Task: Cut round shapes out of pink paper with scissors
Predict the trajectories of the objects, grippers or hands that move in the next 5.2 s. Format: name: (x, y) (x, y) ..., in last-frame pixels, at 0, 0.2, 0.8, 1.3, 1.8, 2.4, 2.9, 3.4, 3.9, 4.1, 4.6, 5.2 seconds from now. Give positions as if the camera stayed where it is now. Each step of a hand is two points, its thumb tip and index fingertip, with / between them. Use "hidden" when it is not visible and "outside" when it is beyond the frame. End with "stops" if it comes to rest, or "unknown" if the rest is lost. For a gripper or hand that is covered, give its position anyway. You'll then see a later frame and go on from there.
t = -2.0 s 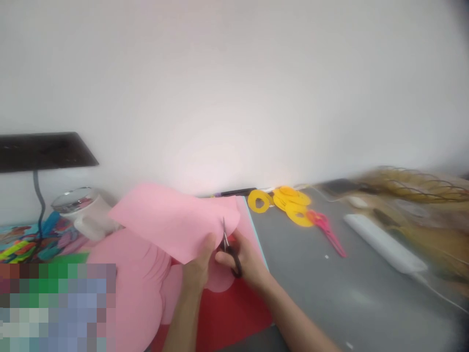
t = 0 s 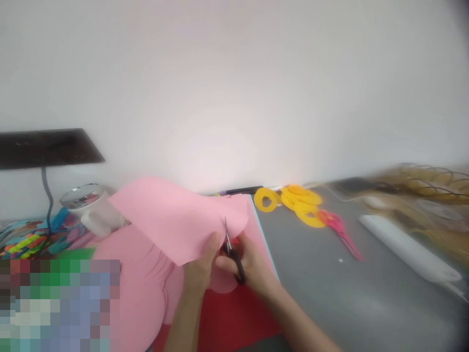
large pink paper sheet: (177, 218) (177, 218) (178, 218) (180, 214) (179, 215) (179, 216) (180, 216) (179, 216) (190, 210) (203, 210) (206, 213) (207, 215)
left hand: (215, 232)/(207, 225) (215, 232)/(205, 224) (215, 230)/(206, 223) (217, 234)/(214, 236) (217, 233)/(213, 235) (216, 233)/(211, 230) (215, 232)/(206, 224) (213, 233)/(205, 224) (219, 234)/(219, 229) (218, 232)/(220, 235) (217, 233)/(210, 224) (218, 232)/(212, 224)
right hand: (211, 263)/(221, 243) (210, 262)/(222, 244) (209, 266)/(221, 244) (207, 268)/(224, 256) (208, 271)/(224, 252) (208, 268)/(223, 250) (207, 266)/(221, 248) (208, 266)/(229, 252) (218, 256)/(229, 237) (215, 256)/(228, 247) (210, 266)/(216, 242) (211, 259)/(213, 232)

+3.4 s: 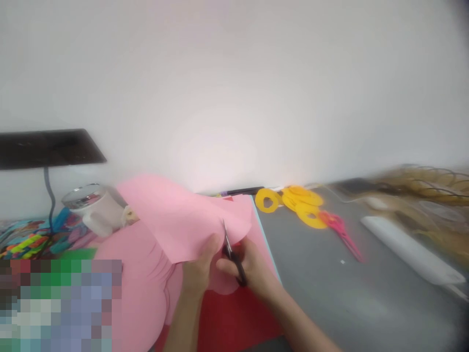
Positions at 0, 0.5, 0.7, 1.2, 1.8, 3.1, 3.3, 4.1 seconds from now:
large pink paper sheet: (180, 216) (192, 211) (205, 211) (208, 214) (208, 215) (208, 215) (209, 210) (209, 211)
left hand: (215, 233)/(207, 225) (221, 235)/(220, 230) (220, 233)/(221, 236) (219, 233)/(212, 225) (219, 233)/(213, 225) (215, 233)/(209, 223) (213, 229)/(200, 219) (216, 231)/(204, 223)
right hand: (210, 267)/(231, 253) (220, 257)/(230, 238) (217, 256)/(229, 248) (212, 267)/(218, 243) (213, 260)/(215, 233) unknown

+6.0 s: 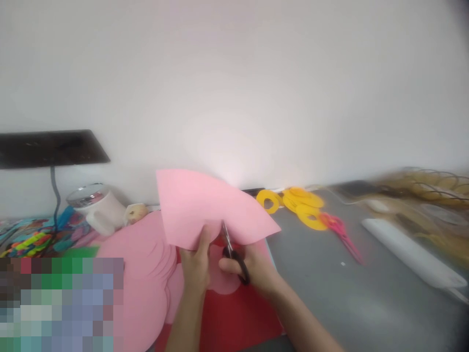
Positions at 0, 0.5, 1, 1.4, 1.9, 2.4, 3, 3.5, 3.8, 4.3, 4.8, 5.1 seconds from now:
large pink paper sheet: (210, 207) (215, 208) (217, 209) (219, 209) (227, 213) (229, 213) (230, 213) (231, 214) (231, 213) (231, 211) (235, 214) (235, 215)
right hand: (215, 265)/(221, 251) (221, 258)/(211, 256) (220, 249)/(224, 248) (218, 275)/(221, 262) (222, 273)/(225, 258) (225, 266)/(222, 250) (224, 264)/(220, 251) (224, 265)/(223, 252) (222, 264)/(226, 255) (215, 259)/(228, 254) (220, 261)/(223, 249) (220, 260)/(224, 252)

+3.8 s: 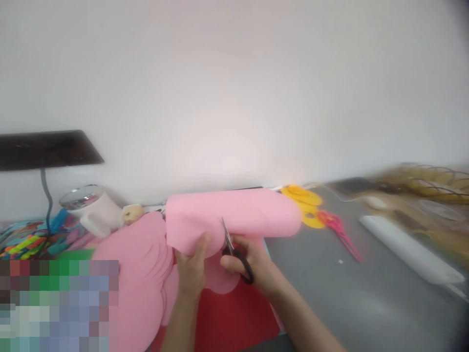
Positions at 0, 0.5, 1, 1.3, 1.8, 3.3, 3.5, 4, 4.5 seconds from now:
large pink paper sheet: (228, 213) (228, 211) (232, 214) (232, 215) (231, 214) (236, 220) stops
left hand: (207, 230)/(192, 218) (209, 227)/(199, 224) (215, 231)/(204, 225) (215, 232)/(203, 227) (214, 233)/(203, 229) (217, 233)/(210, 225) stops

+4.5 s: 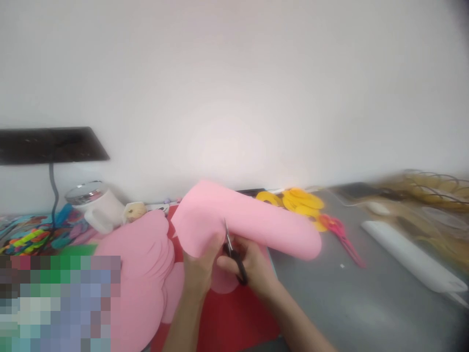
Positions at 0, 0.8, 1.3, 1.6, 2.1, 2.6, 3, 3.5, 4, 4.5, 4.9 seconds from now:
large pink paper sheet: (240, 218) (240, 218) (240, 216) (241, 215) (241, 217) (241, 210) (242, 211) (243, 210) (248, 210) stops
right hand: (212, 263)/(221, 253) (214, 263)/(219, 252) (214, 263)/(218, 253) (213, 263)/(220, 256) (213, 264)/(219, 255) (214, 265)/(217, 252) (215, 265)/(218, 253) (215, 263)/(219, 254) (216, 266)/(214, 243) (216, 264)/(216, 250) (216, 264)/(221, 254)

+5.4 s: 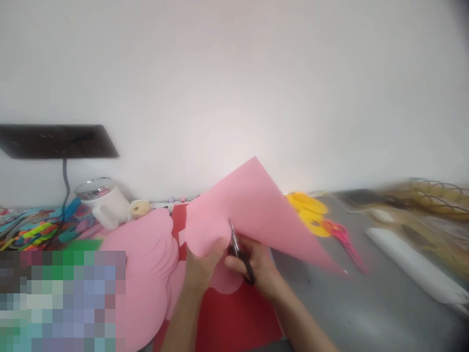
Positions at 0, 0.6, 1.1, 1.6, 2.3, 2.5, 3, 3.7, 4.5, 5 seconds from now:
large pink paper sheet: (253, 212) (251, 213) (249, 214) (251, 220) (249, 219) (249, 219) (248, 219) (257, 234) stops
right hand: (221, 262)/(226, 255) (221, 261)/(229, 256) (219, 264)/(224, 254) (220, 262)/(223, 249) (221, 262)/(222, 246) (221, 262)/(221, 243) (221, 261)/(223, 251) (224, 262)/(229, 246) stops

